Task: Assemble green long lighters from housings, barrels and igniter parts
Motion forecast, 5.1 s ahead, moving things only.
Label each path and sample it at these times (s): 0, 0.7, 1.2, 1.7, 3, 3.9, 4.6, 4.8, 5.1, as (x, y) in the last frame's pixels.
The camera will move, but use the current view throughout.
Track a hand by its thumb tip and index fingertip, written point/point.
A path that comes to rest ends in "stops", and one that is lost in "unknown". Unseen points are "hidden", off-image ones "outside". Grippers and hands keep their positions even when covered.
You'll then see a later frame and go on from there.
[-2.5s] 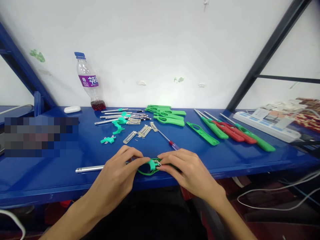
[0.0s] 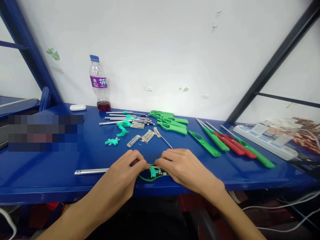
clear fuel tank: (150, 137) (150, 137) (150, 137) (150, 137) (150, 132) (161, 113) (158, 117) stops
left hand: (136, 166)/(150, 169) (136, 167)/(151, 170) (148, 171)/(152, 171) (136, 162)/(144, 158) (143, 136)/(142, 137) (147, 128)/(146, 131) (151, 117)/(153, 117) stops
right hand: (160, 166)/(160, 167) (163, 171)/(164, 174) (163, 169)/(163, 176) (170, 164)/(167, 170) (160, 130)/(152, 129) (156, 116)/(156, 110) (156, 115)/(159, 114) (154, 112)/(157, 113) (155, 110)/(153, 115)

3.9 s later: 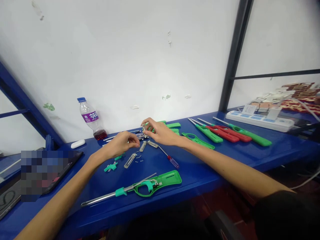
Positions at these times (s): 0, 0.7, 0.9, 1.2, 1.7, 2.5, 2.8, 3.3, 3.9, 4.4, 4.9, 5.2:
clear fuel tank: (146, 128) (146, 132) (146, 133) (145, 133) (145, 132) (144, 134) (143, 134) (142, 138) (142, 140) (143, 137) (165, 125) (165, 174)
left hand: (140, 144)/(140, 147) (140, 134)/(142, 133) (139, 133)/(141, 132) (139, 133)/(140, 132) (138, 131)/(139, 132) (137, 132)/(140, 133) (136, 132)/(140, 130) (137, 133)/(135, 137) (140, 134)/(134, 142) (137, 135)/(138, 137) (136, 163)/(143, 164) (150, 171)/(155, 169)
right hand: (143, 132)/(142, 127) (142, 132)/(147, 129) (141, 129)/(145, 128) (141, 127)/(142, 131) (143, 126)/(142, 129) (141, 128)/(141, 133) (140, 131)/(143, 134) (138, 135)/(143, 137) (137, 137)/(145, 139) (139, 135)/(144, 134) (166, 123)/(164, 133) (166, 167)/(168, 179)

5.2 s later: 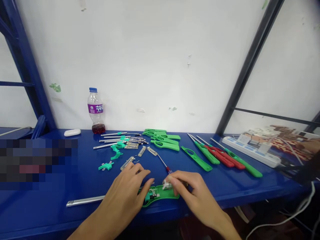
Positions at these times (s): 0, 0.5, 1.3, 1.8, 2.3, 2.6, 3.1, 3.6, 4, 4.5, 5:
green lighter body with metal barrel: (149, 195) (148, 198) (147, 201) (147, 201) (146, 201) (146, 201) (147, 201) (147, 200) stops
clear fuel tank: (168, 185) (165, 188) (166, 186) (166, 188) (167, 186) (167, 188) (167, 187) (166, 188) (167, 186) (166, 190) (163, 193)
left hand: (149, 179)/(153, 178) (146, 184)/(154, 187) (147, 190)/(156, 190) (147, 191)/(156, 190) (147, 188)/(153, 186) (146, 190)/(153, 190) (147, 191)/(153, 190) (146, 188)/(152, 190) (135, 199)/(143, 186) (137, 203)/(141, 190) (139, 203)/(145, 191)
right hand: (170, 178)/(168, 191) (160, 187)/(156, 189) (158, 185)/(156, 191) (157, 187)/(155, 188) (160, 187)/(158, 188) (158, 189)/(157, 190) (158, 189)/(158, 188) (158, 189)/(158, 191) (161, 180)/(162, 190) (161, 183)/(159, 189) (157, 188)/(155, 193)

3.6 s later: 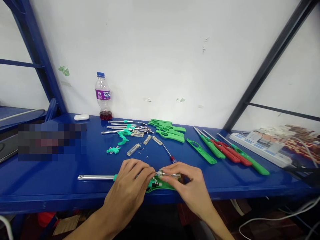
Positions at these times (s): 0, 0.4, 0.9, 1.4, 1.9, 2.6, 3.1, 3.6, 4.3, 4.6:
clear fuel tank: (170, 175) (171, 173) (170, 176) (167, 179) (165, 179) (165, 180) (165, 179) (165, 178) (168, 178) (168, 178)
left hand: (152, 172)/(157, 175) (140, 181)/(148, 170) (142, 184)/(147, 174) (144, 185)/(150, 175) (141, 186)/(148, 176) (142, 188)/(152, 172) (123, 175)/(128, 175) (127, 175)/(130, 178) (129, 176)/(135, 172) (129, 177)/(134, 170)
right hand: (162, 174)/(162, 176) (166, 167)/(166, 175) (165, 169)/(163, 175) (161, 173)/(160, 178) (162, 179)/(156, 175) (162, 181)/(156, 180) (162, 180)/(164, 184) (167, 173)/(168, 181) (199, 155)/(195, 148) (210, 153)/(209, 142)

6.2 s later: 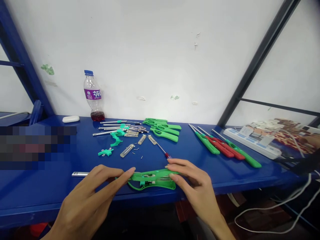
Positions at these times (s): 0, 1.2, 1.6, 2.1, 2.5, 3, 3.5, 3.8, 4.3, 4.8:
green housing cover half: (156, 176) (153, 176) (165, 165) (163, 171) (162, 170) (164, 168) (165, 168) (166, 168) (154, 173) (146, 180)
right hand: (172, 172)/(167, 170) (166, 177)/(155, 170) (177, 163)/(167, 162) (177, 165)/(166, 164) (178, 164)/(168, 163) (180, 164)/(172, 162) (179, 162)/(175, 164) (180, 162)/(176, 165) (171, 169)/(163, 170) (167, 187)/(149, 181)

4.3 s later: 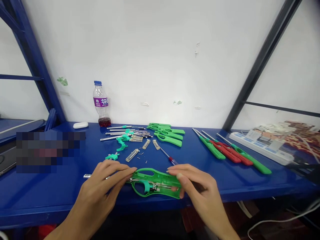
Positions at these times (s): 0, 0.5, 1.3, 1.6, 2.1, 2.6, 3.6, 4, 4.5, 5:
green housing cover half: (159, 178) (153, 184) (155, 187) (155, 187) (155, 188) (156, 185) (158, 181) (160, 182) (156, 187) (158, 187)
left hand: (128, 176)/(138, 171) (127, 178)/(131, 176) (129, 181)/(135, 178) (130, 180)/(135, 181) (130, 181)/(136, 181) (131, 180)/(137, 181) (130, 179)/(136, 183) (129, 179)/(140, 182) (126, 181)/(144, 178) (130, 179)/(143, 181)
right hand: (176, 174)/(168, 176) (172, 193)/(155, 186) (172, 195)/(157, 189) (170, 195)/(157, 187) (166, 197)/(157, 191) (165, 191)/(156, 184) (159, 185)/(154, 179) (161, 187)/(155, 177) (158, 193)/(151, 183) (160, 190)/(153, 181)

